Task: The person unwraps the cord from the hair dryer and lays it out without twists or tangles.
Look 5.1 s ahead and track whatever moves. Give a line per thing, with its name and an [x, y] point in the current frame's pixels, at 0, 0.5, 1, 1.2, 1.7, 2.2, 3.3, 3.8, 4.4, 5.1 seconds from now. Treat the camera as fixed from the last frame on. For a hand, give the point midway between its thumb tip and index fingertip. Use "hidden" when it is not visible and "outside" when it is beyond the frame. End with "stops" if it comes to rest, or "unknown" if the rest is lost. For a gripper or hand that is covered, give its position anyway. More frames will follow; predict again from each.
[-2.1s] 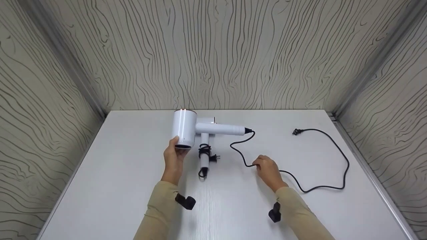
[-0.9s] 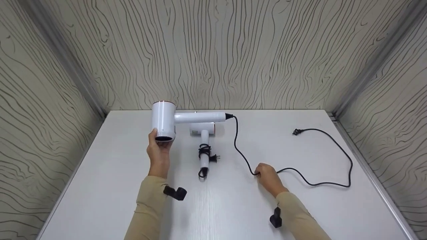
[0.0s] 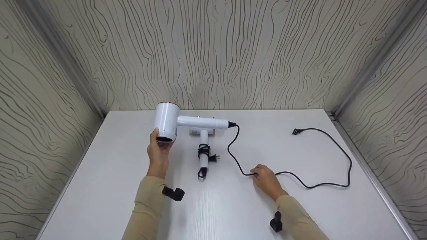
white hair dryer with black cord: [185, 121] [192, 123] [202, 125] [203, 124] [211, 127] [221, 132] [233, 142] [238, 146] [243, 149] [244, 148]
left hand: [165, 135] [172, 133] [182, 131] [184, 131] [193, 133] [203, 137] [220, 148] [224, 152] [230, 154] [231, 157]

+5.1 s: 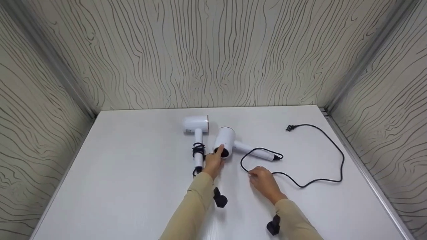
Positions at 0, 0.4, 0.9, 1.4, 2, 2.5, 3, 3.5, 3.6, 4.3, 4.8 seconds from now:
white hair dryer with black cord: [239, 146] [239, 145] [240, 145] [240, 145] [240, 145] [241, 145] [245, 136] [247, 134] [247, 134] [259, 127] [264, 125]
left hand: [226, 155] [223, 156] [227, 159] [227, 162] [225, 170] [223, 176] stops
right hand: [255, 181] [264, 172] [283, 157] [280, 155] [277, 158] [278, 160] [279, 161] [276, 162] [276, 162] [277, 159] [277, 156]

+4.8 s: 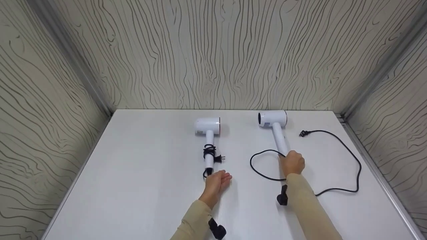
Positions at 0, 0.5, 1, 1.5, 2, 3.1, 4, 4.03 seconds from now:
left hand: [230, 178] [228, 178] [227, 178] [225, 177] [219, 176] [214, 174] [190, 176] [189, 176]
right hand: [289, 162] [289, 166] [293, 169] [283, 174] [283, 175] [309, 191] [295, 181] [294, 180]

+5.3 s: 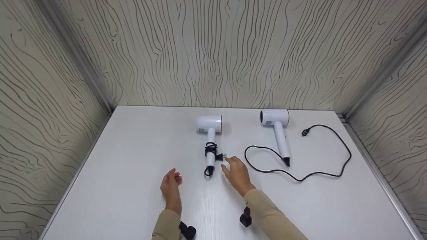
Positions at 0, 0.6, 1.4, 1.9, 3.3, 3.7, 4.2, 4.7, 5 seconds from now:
left hand: [180, 177] [179, 177] [179, 178] [180, 177] [180, 177] [179, 175] [178, 171] [177, 164] [177, 158]
right hand: [229, 168] [219, 161] [221, 166] [224, 164] [234, 162] [234, 161] [232, 158] stops

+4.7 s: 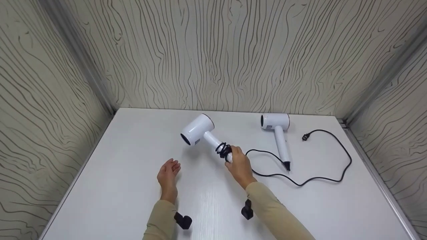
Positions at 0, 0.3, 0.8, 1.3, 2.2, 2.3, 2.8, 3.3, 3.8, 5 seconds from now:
white hair dryer with black cord: [209, 137] [209, 137] [206, 138] [201, 143] [194, 146] [192, 146] [189, 144] [189, 144] [188, 143] [186, 147]
left hand: [178, 166] [177, 160] [178, 154] [182, 152] [180, 158] [178, 158] [174, 157] [175, 157] [173, 156] [170, 158]

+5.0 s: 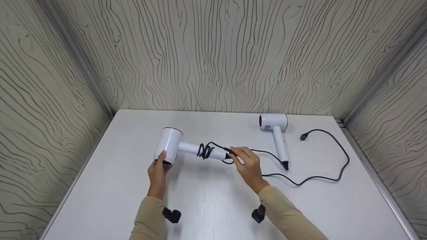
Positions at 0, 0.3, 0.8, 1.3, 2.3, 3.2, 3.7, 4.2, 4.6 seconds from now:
white hair dryer with black cord: [185, 147] [187, 148] [191, 150] [188, 149] [183, 140] [174, 135] [172, 136] [172, 136] [174, 132]
left hand: [169, 159] [170, 159] [175, 159] [171, 157] [166, 153] [157, 150] stops
right hand: [235, 157] [243, 148] [253, 142] [253, 152] [245, 175] [239, 187] [240, 190] [241, 187] [242, 175]

